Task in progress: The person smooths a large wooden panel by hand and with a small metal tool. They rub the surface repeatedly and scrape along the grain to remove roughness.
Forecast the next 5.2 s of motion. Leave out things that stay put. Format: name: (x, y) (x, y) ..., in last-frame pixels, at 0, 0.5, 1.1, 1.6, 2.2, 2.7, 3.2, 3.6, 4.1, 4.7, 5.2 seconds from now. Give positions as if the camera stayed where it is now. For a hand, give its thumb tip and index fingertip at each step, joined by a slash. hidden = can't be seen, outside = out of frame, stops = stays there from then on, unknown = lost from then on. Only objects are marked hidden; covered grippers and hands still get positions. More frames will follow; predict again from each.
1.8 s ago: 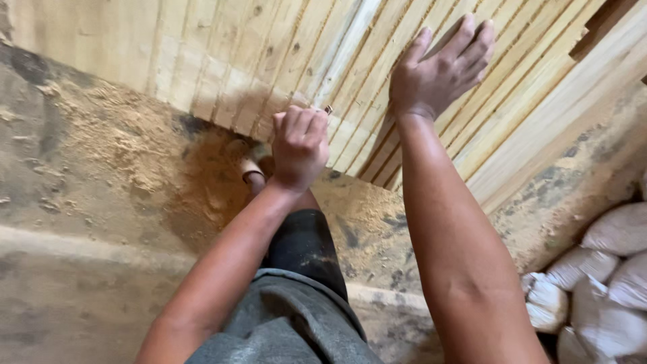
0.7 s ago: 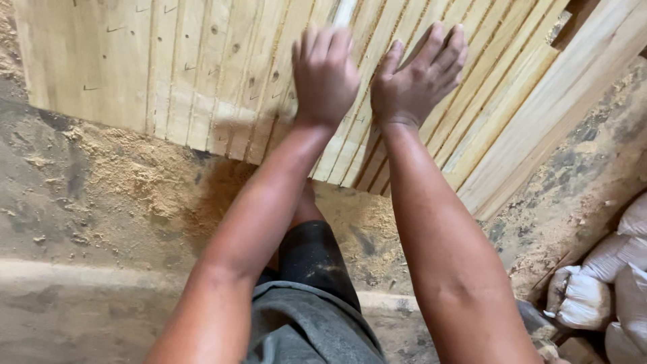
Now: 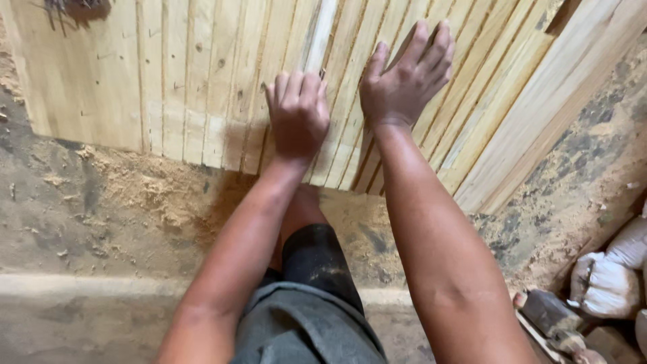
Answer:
small reddish-brown scraping tool: (321, 76) hidden hidden hidden hidden hidden outside hidden hidden hidden hidden
left hand: (319, 74)/(319, 71) (328, 56)/(329, 49) outside outside outside outside outside outside outside outside outside

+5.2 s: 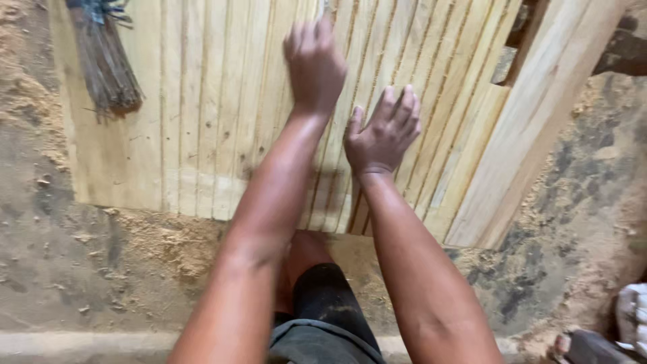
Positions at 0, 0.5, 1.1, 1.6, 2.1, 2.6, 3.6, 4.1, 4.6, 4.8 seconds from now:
small reddish-brown scraping tool: hidden (308, 122) (308, 122) (311, 121) (321, 73) (328, 55) (328, 39) (337, 18) (322, 162) (328, 151)
left hand: (324, 44)/(324, 28) (292, 70)/(282, 78) outside outside outside outside outside outside (253, 2)/outside (254, 4)/outside
right hand: (359, 110)/(389, 91) (354, 105)/(386, 85) (358, 107)/(391, 88) (305, 118)/(318, 120) (323, 53)/(325, 56) (327, 37)/(329, 42) (329, 26)/(331, 33) (334, 10)/(336, 18) (322, 147)/(325, 156) (328, 142)/(332, 150)

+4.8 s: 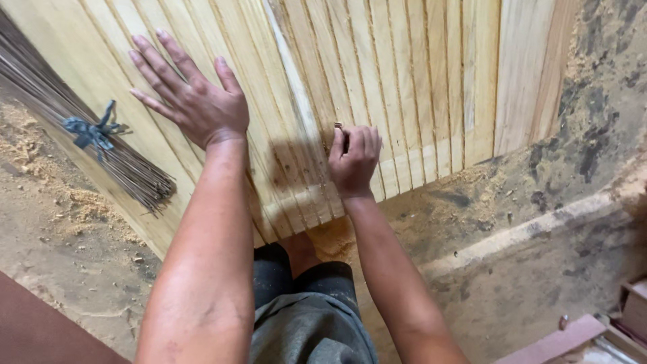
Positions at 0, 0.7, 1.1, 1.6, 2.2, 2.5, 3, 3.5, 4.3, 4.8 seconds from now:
small reddish-brown scraping tool: (343, 135) (348, 158) (345, 151) (336, 139) (343, 150) (346, 155) (346, 143) (345, 136) (338, 80) (334, 77)
left hand: (214, 53)/(155, 31) (218, 56)/(162, 31) (216, 55)/(158, 30) (221, 68)/(162, 28) (231, 72)/(172, 31) (232, 68)/(177, 33) (233, 70)/(176, 34) (235, 73)/(179, 36) (235, 71)/(184, 39) (239, 72)/(186, 38)
right hand: (338, 131)/(345, 136) (342, 142)/(343, 152) (341, 140)/(344, 148) (334, 128)/(336, 134) (335, 125)/(334, 131) (344, 146)/(345, 151) (342, 131)/(341, 138) (341, 128)/(340, 137) (331, 77)/(330, 85) (331, 72)/(330, 75)

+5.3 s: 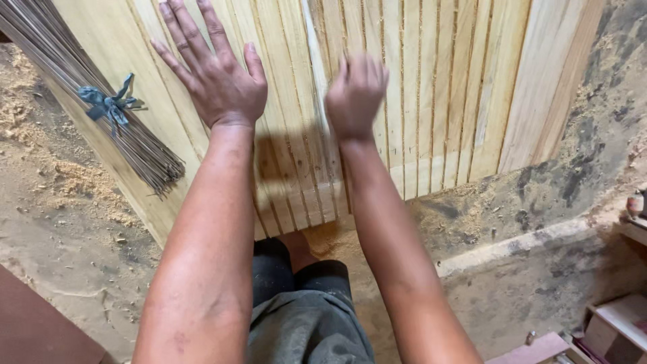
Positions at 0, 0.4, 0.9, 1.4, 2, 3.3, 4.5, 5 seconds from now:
small reddish-brown scraping tool: (349, 65) (351, 62) (356, 77) (364, 80) (352, 51) (355, 107) (343, 4) outside
left hand: (246, 38)/outside (245, 36)/outside (251, 48)/(200, 3) (240, 22)/outside (243, 38)/outside (248, 45)/outside (242, 35)/outside (241, 35)/outside
right hand: (347, 62)/(343, 65) (352, 66)/(351, 70) (352, 77)/(354, 81) (360, 71)/(363, 81) (351, 54)/(354, 60) (357, 103)/(351, 107) outside/(336, 4) outside

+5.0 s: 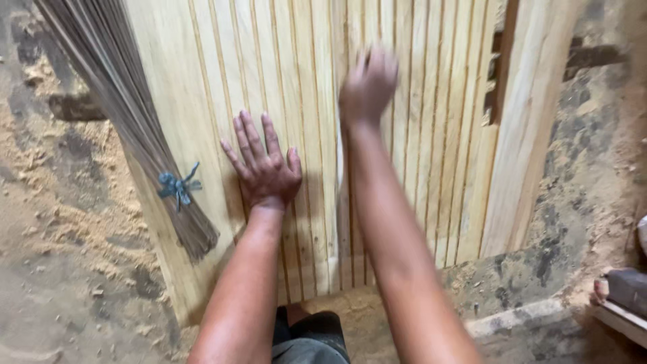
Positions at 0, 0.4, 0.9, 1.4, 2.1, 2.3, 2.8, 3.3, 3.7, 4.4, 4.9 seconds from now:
small reddish-brown scraping tool: (366, 59) (366, 0) (367, 246) (370, 220) (377, 222) (374, 186) (377, 190) (384, 194) (381, 211) (379, 253) (381, 252)
left hand: (292, 147)/(262, 113) (290, 145)/(259, 111) (296, 148)/(266, 114) (308, 156)/(278, 125) (307, 154)/(277, 123) (305, 154)/(275, 123) (307, 156)/(279, 123) (310, 153)/(282, 119) (314, 153)/(285, 116) (312, 155)/(282, 120) (314, 161)/(284, 129)
right hand: (366, 60)/(363, 62) outside (366, 238)/(364, 242) (371, 216)/(368, 221) (374, 212)/(375, 216) (373, 180)/(374, 184) (376, 187)/(375, 188) (382, 188)/(382, 190) (379, 208)/(381, 207) (380, 239)/(381, 239) (379, 250)/(381, 251)

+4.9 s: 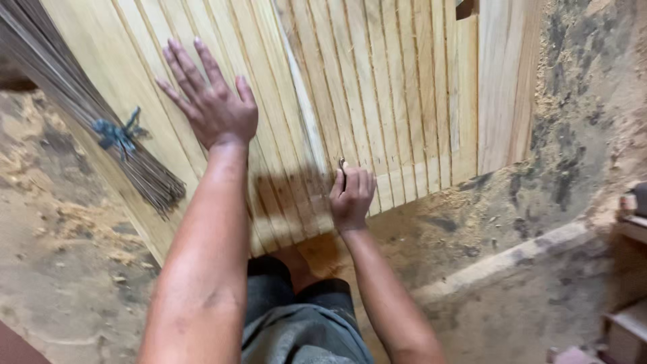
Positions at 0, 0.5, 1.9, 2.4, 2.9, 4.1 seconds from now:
small reddish-brown scraping tool: (343, 172) (342, 172) (333, 144) (336, 158) (340, 168) (334, 119)
left hand: (238, 75)/(192, 39) (242, 83)/(195, 46) (270, 113)/(230, 81) (270, 112)/(230, 82) (271, 112)/(230, 81) (271, 116)/(232, 87)
right hand: (341, 170)/(343, 170) (342, 167)/(343, 166) (333, 144)/(333, 145) (337, 148)/(333, 151) (337, 158)/(339, 164) (333, 116)/(331, 119)

